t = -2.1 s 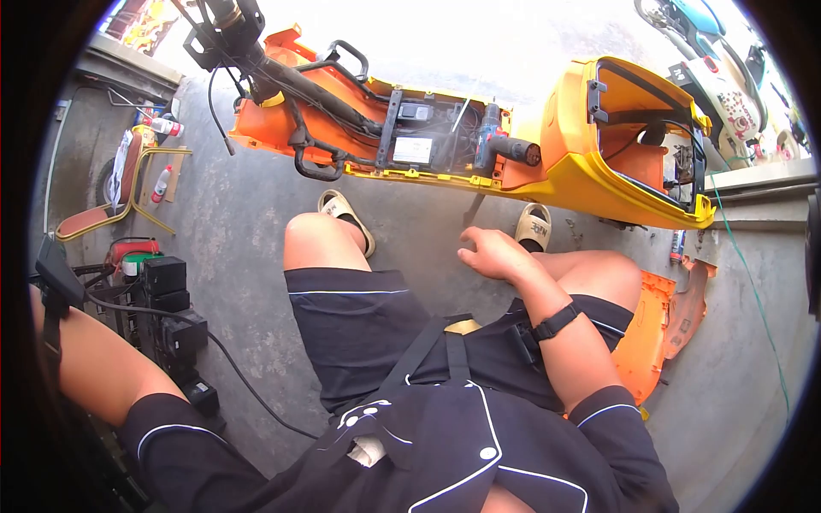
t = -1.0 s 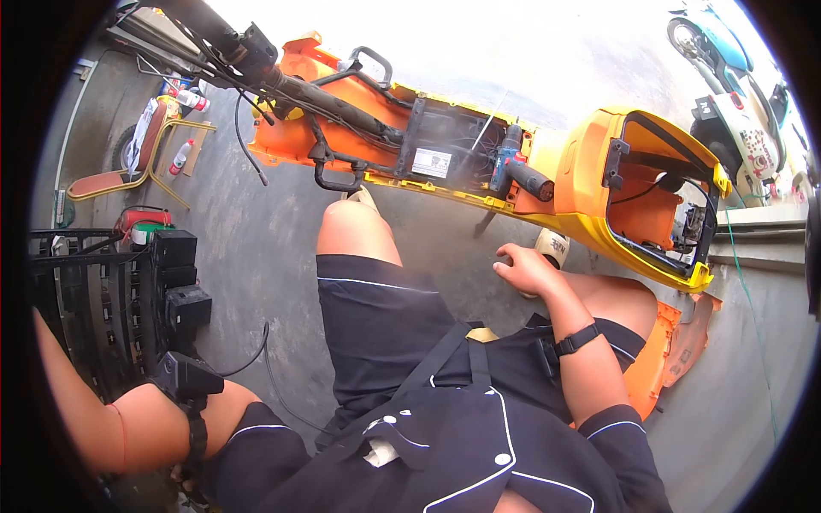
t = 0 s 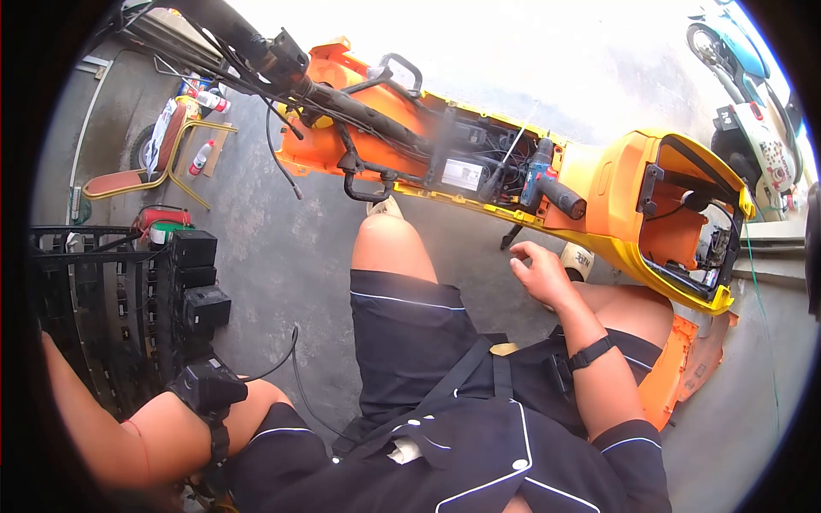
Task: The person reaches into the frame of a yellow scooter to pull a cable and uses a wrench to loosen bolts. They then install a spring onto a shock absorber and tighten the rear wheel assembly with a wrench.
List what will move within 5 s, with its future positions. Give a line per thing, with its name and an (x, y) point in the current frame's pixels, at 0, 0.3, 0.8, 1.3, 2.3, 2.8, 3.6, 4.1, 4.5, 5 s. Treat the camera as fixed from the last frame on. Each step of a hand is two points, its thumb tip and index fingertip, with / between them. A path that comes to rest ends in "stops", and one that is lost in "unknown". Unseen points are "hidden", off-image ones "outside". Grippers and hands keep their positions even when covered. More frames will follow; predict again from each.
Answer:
silver open-end wrench: hidden (536, 266) (514, 244) (499, 249) (485, 288) (510, 281) (673, 247) (656, 211) stops
right hand: (514, 262)/(515, 250) (587, 220)/(565, 194) (513, 256)/(505, 262) (505, 261)/(503, 262) (495, 301)/(497, 294) (521, 293)/(522, 287) (653, 265)/(660, 252) (657, 237)/(661, 229) stops

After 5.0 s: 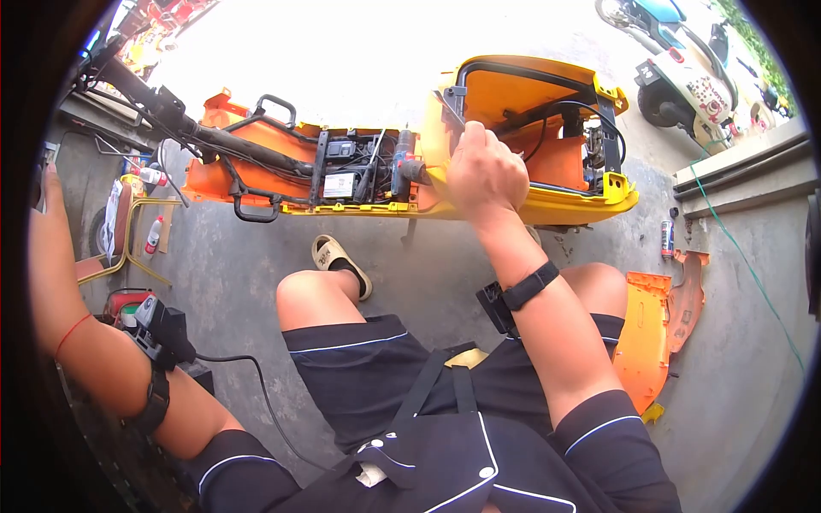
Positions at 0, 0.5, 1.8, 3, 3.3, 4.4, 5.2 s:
silver open-end wrench: (455, 115) (456, 114) (460, 252) hidden hidden (537, 238) (552, 225)
right hand: (466, 141)/(471, 137) (462, 139)/(470, 142) (484, 254)/(484, 243) (538, 255)/(531, 251) (542, 248)/(539, 250) (528, 243)/(524, 248) (572, 223)/(565, 224)

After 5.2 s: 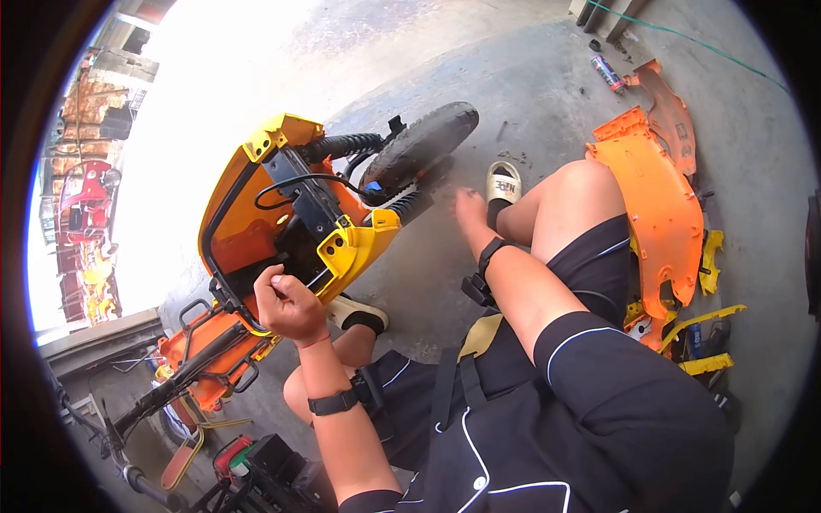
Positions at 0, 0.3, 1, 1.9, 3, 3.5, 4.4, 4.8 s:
left hand: (274, 277)/(280, 266) (275, 278)/(279, 267) (273, 280)/(277, 268) (298, 448)/(308, 431) (588, 453)/(611, 427) (563, 377)/(568, 359) (283, 276)/(291, 269) (287, 288)/(289, 281)
right hand: (459, 188)/(457, 189) (449, 191)/(447, 188) (456, 184)/(450, 187) (448, 197)/(449, 194) (448, 214)/(444, 210) (440, 213)/(437, 223) (419, 260)/(423, 260) (410, 296)/(409, 299)

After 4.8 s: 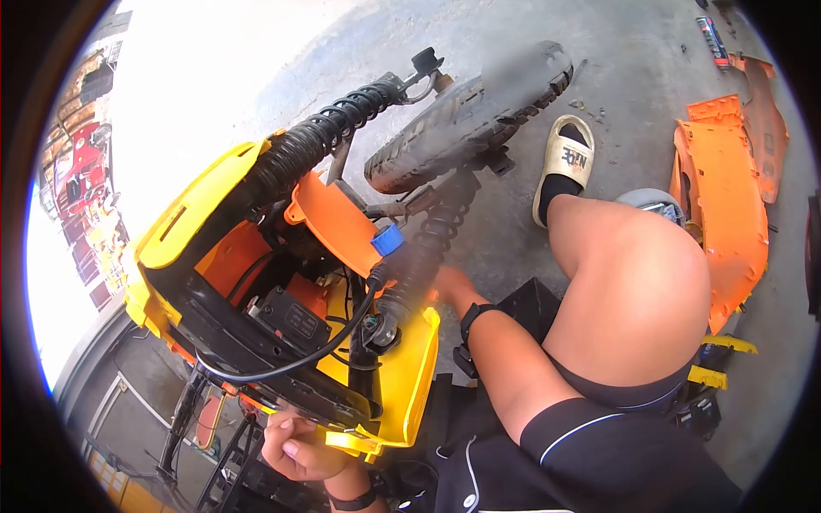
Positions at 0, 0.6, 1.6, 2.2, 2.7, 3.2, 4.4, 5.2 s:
left hand: (289, 440)/(287, 423) (280, 438)/(277, 417) (280, 431)/(282, 417) (280, 446)/(282, 432) (278, 432)/(278, 417) (277, 430)/(276, 413) (285, 421)/(292, 408) (285, 429)/(294, 415)
right hand: (435, 283)/(433, 280) (427, 266)/(427, 261) (472, 228)/(478, 219) (491, 214)/(493, 210) (516, 198)/(511, 203) (508, 190)/(498, 194) (500, 212)/(500, 204) (506, 218)/(504, 208)

